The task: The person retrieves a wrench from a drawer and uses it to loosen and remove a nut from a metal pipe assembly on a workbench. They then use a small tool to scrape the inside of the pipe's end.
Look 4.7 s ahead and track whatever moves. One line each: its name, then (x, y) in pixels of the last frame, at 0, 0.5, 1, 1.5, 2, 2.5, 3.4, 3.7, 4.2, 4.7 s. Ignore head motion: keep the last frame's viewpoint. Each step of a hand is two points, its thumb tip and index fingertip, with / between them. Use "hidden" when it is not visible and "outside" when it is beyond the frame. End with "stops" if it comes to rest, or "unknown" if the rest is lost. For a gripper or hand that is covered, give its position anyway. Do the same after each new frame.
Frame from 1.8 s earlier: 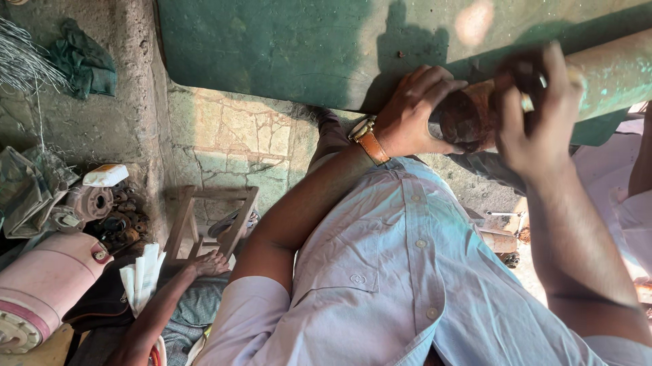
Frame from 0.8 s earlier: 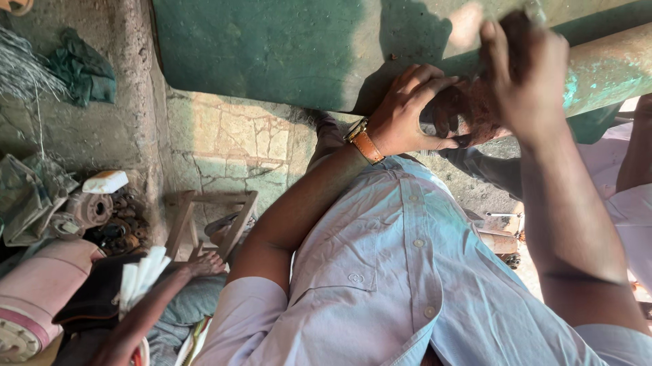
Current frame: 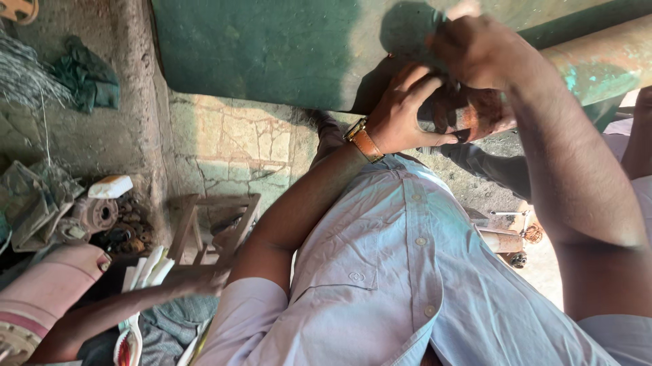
small metal wrench: (440, 30) (507, 98) (485, 8) (503, 74) (528, 40) (472, 31) (458, 27) (489, 11) (498, 45) (536, 63)
large rusty metal pipe assembly: (606, 63) (596, 64) (610, 60) (602, 60) (613, 60) (594, 62) (585, 69) (599, 58) (592, 67) (611, 63)
right hand: (440, 36)/(442, 40) (482, 96)/(481, 96) (479, 26)/(476, 34) (476, 83)/(480, 89) (499, 47)/(491, 64) (452, 55)/(460, 63) (454, 50)/(461, 59) (468, 28)/(464, 38) (469, 68)/(474, 77) (500, 60)/(494, 70)

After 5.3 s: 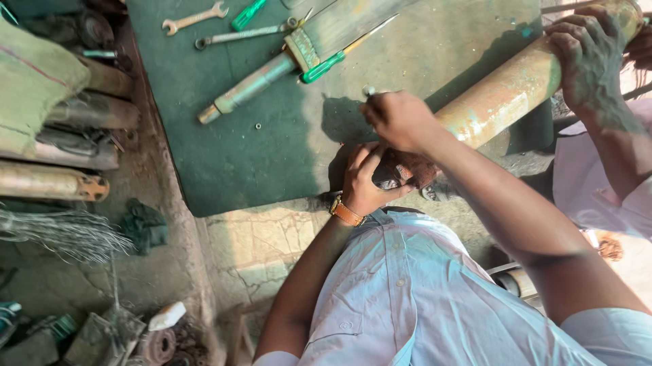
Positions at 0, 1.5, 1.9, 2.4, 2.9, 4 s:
small metal wrench: (371, 97) (363, 119) (425, 120) (397, 129) (394, 103) (368, 118)
large rusty metal pipe assembly: (504, 97) (482, 109) (489, 107) stops
left hand: (406, 186)/(383, 141) (402, 187)/(379, 152) (407, 187)/(388, 142) (409, 187)/(385, 144) (408, 189)/(387, 145) (413, 190)/(389, 156)
right hand: (364, 110)/(377, 115) (365, 137)/(373, 136) (410, 128)/(414, 131) (388, 146)/(396, 144) (388, 121)/(388, 119) (366, 128)/(369, 118)

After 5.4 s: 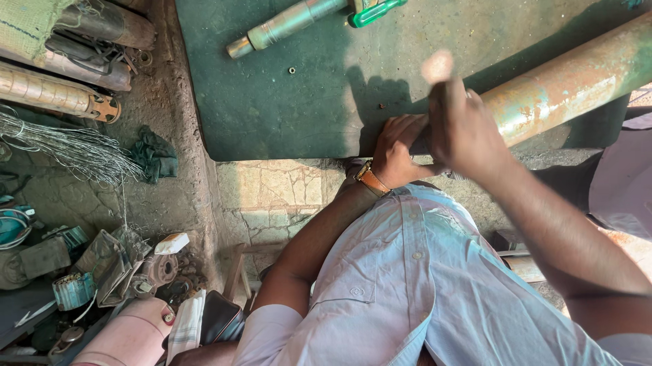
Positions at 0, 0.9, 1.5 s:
small metal wrench: (444, 94) (463, 122) (402, 81)
right hand: (434, 113)/(433, 97) (461, 123)/(465, 118) (399, 95)/(388, 84)

